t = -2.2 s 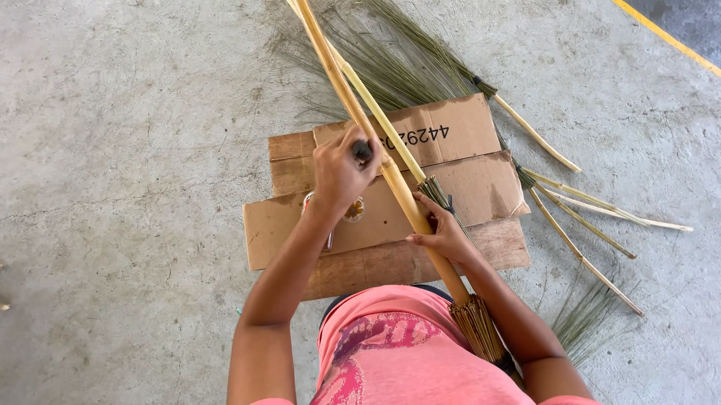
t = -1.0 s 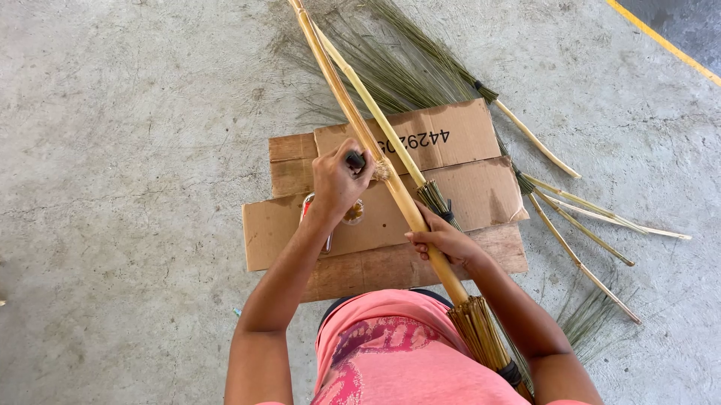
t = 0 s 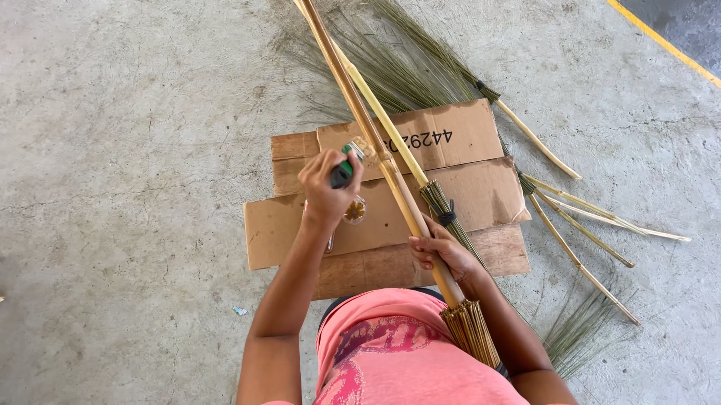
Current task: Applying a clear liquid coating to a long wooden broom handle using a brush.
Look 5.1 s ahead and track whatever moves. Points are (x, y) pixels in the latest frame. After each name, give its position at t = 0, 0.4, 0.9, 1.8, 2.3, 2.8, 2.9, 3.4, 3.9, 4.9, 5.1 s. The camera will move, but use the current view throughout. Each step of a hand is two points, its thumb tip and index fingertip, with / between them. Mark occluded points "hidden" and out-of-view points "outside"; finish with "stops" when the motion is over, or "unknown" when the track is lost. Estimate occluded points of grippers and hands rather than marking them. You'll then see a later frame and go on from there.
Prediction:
paintbrush with green and black handle: (347, 168) (357, 163) (357, 166) (359, 180) (383, 183) (371, 180) (376, 180) (372, 171) (367, 162) (361, 170) (372, 188)
left hand: (358, 155)/(349, 167) (368, 152)/(357, 164) (370, 151)/(359, 163) (373, 169)/(362, 179) (401, 174)/(390, 180) (388, 167)/(376, 177) (391, 165)/(378, 177) (386, 160)/(375, 169) (386, 151)/(373, 161) (372, 153)/(362, 166) (389, 177)/(376, 186)
right hand: (413, 240)/(407, 212) (422, 234)/(418, 205) (422, 238)/(416, 212) (419, 231)/(410, 213) (411, 245)/(423, 204) (423, 230)/(401, 226) (422, 233)/(401, 229) (409, 245)/(406, 218) (424, 229)/(414, 210) (412, 241)/(408, 220) (411, 239)/(419, 211)

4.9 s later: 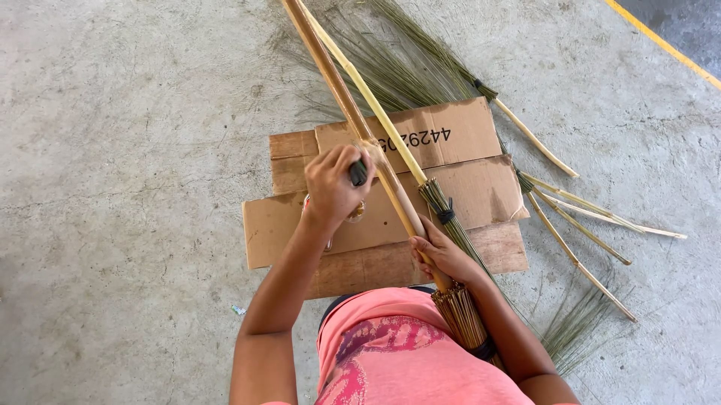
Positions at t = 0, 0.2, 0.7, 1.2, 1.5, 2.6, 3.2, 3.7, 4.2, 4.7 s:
paintbrush with green and black handle: (359, 169) (371, 186) (380, 193) (359, 172) (367, 169) (378, 161) (372, 169) (361, 168) (369, 168) (360, 186)
left hand: (371, 152)/(360, 164) (388, 175)/(375, 185) (399, 181)/(388, 185) (374, 161)/(363, 169) (383, 159)/(371, 162) (391, 148)/(380, 157) (383, 156)/(374, 167) (370, 151)/(362, 160) (382, 153)/(370, 158) (369, 172)/(359, 186)

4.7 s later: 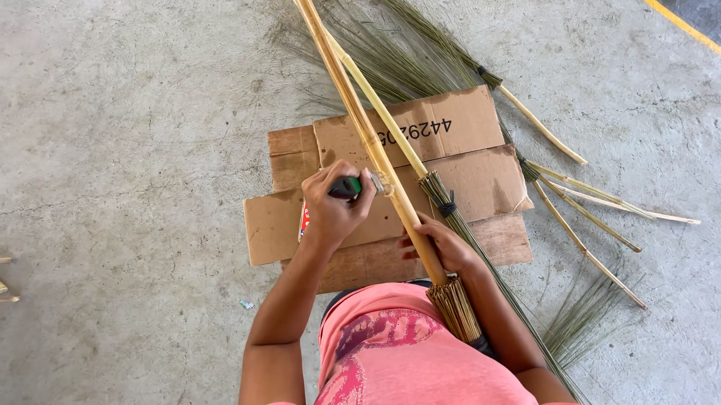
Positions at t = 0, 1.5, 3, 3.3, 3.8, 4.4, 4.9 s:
paintbrush with green and black handle: (356, 186) (382, 191) (377, 190) (376, 194) (329, 168) (368, 204) (384, 201)
stick broom with long wooden handle: (410, 218) (412, 200) (413, 205) (408, 213) stops
left hand: (366, 171)/(355, 186) (396, 178)/(383, 191) (389, 176)/(378, 186) (392, 180)/(377, 192) (339, 155)/(330, 165) (382, 195)/(367, 206) (402, 186)/(390, 192)
right hand: (418, 224)/(403, 216) (417, 219)/(423, 188) (412, 237)/(426, 201) (404, 239)/(417, 205) (426, 236)/(406, 230) (418, 256)/(408, 219) (411, 256)/(408, 211)

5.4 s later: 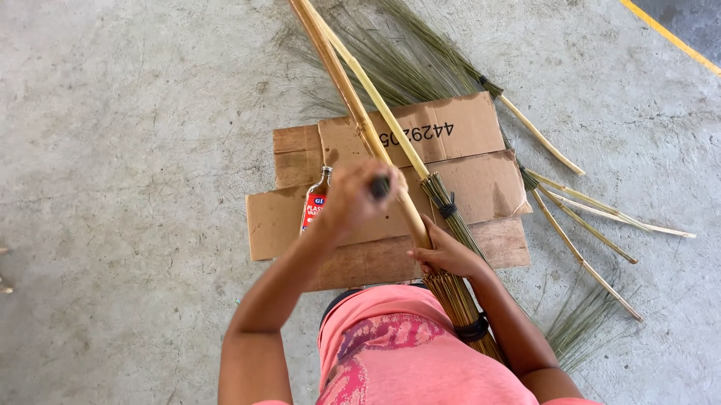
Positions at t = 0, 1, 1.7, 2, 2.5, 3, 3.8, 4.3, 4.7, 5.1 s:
paintbrush with green and black handle: (381, 186) (328, 133) (391, 157) (377, 149) (363, 153) (359, 152) (392, 182) (394, 185) (365, 153) (375, 142)
left hand: (400, 178)/(388, 181) (348, 131)/(332, 127) (405, 155)/(390, 147) (389, 143)/(380, 138) (379, 146)/(368, 148) (372, 144)/(364, 146) (405, 173)/(392, 175) (408, 171)/(394, 180) (381, 133)/(370, 155) (389, 119)/(374, 141)
right hand: (409, 253)/(420, 211) (418, 227)/(425, 202) (405, 246)/(399, 213) (401, 250)/(398, 218) (403, 248)/(404, 214) (411, 241)/(406, 226) (410, 238)/(412, 211) (417, 231)/(417, 209) (412, 241)/(422, 208) (425, 258)/(406, 226)

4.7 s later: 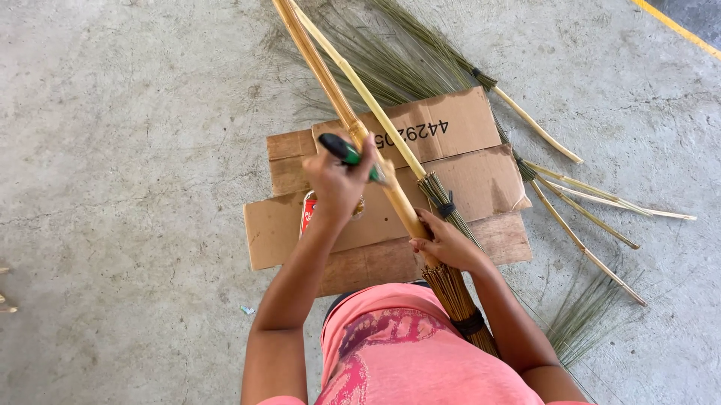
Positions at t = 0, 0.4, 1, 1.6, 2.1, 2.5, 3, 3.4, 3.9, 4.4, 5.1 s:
paintbrush with green and black handle: (356, 159) (366, 146) (378, 183) (373, 188) (321, 175) (343, 197) (340, 199) (294, 178) (370, 170) (378, 172) (383, 200)
stick broom with long wooden handle: (402, 204) (403, 209) (406, 209) (396, 217) (422, 194) (414, 197) (416, 197) (414, 198) (404, 201) stops
left hand: (372, 138)/(362, 160) (379, 122)/(365, 145) (390, 162)/(375, 182) (385, 163)/(369, 185) (336, 162)/(326, 180) (360, 192)/(341, 198) (354, 192)/(337, 199) (308, 166)/(300, 174) (387, 157)/(375, 173) (390, 153)/(377, 163) (392, 181)/(382, 194)
right hand: (410, 242)/(419, 208) (424, 259)/(403, 226) (415, 258)/(422, 204) (431, 273)/(390, 245) (427, 253)/(436, 202) (417, 251)/(424, 202) (420, 249)/(428, 204) (429, 243)/(420, 223) (415, 250)/(418, 226) (411, 250)/(414, 232) (419, 244)/(408, 232)

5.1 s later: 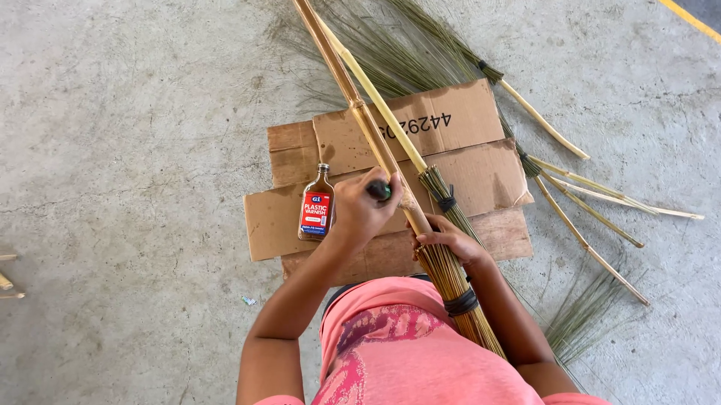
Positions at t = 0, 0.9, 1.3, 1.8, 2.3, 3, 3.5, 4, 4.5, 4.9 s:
paintbrush with green and black handle: (385, 192) (316, 155) (299, 172) (300, 174) (314, 173) (350, 193) (345, 194) (318, 185) (367, 154) (385, 143)
stick broom with long wooden handle: (404, 194) (412, 190) (404, 205) (402, 208) (406, 210) (407, 211) (422, 193) (411, 187) (399, 171) (396, 168)
left hand: (394, 173)/(384, 186) (319, 139)/(318, 157) (297, 155)/(300, 175) (296, 156)/(298, 176) (311, 157)/(312, 176) (358, 193)/(349, 192) (353, 195)/(342, 191) (324, 184)/(315, 183) (387, 153)/(371, 152) (401, 141)/(386, 142)
right hand: (420, 237)/(410, 225) (429, 232)/(418, 211) (418, 249)/(421, 235) (416, 252)/(421, 246) (451, 244)/(424, 259) (449, 294)/(447, 278) (455, 276)/(459, 252) (437, 277)/(451, 237) (428, 255)/(444, 208) (419, 253)/(436, 219)

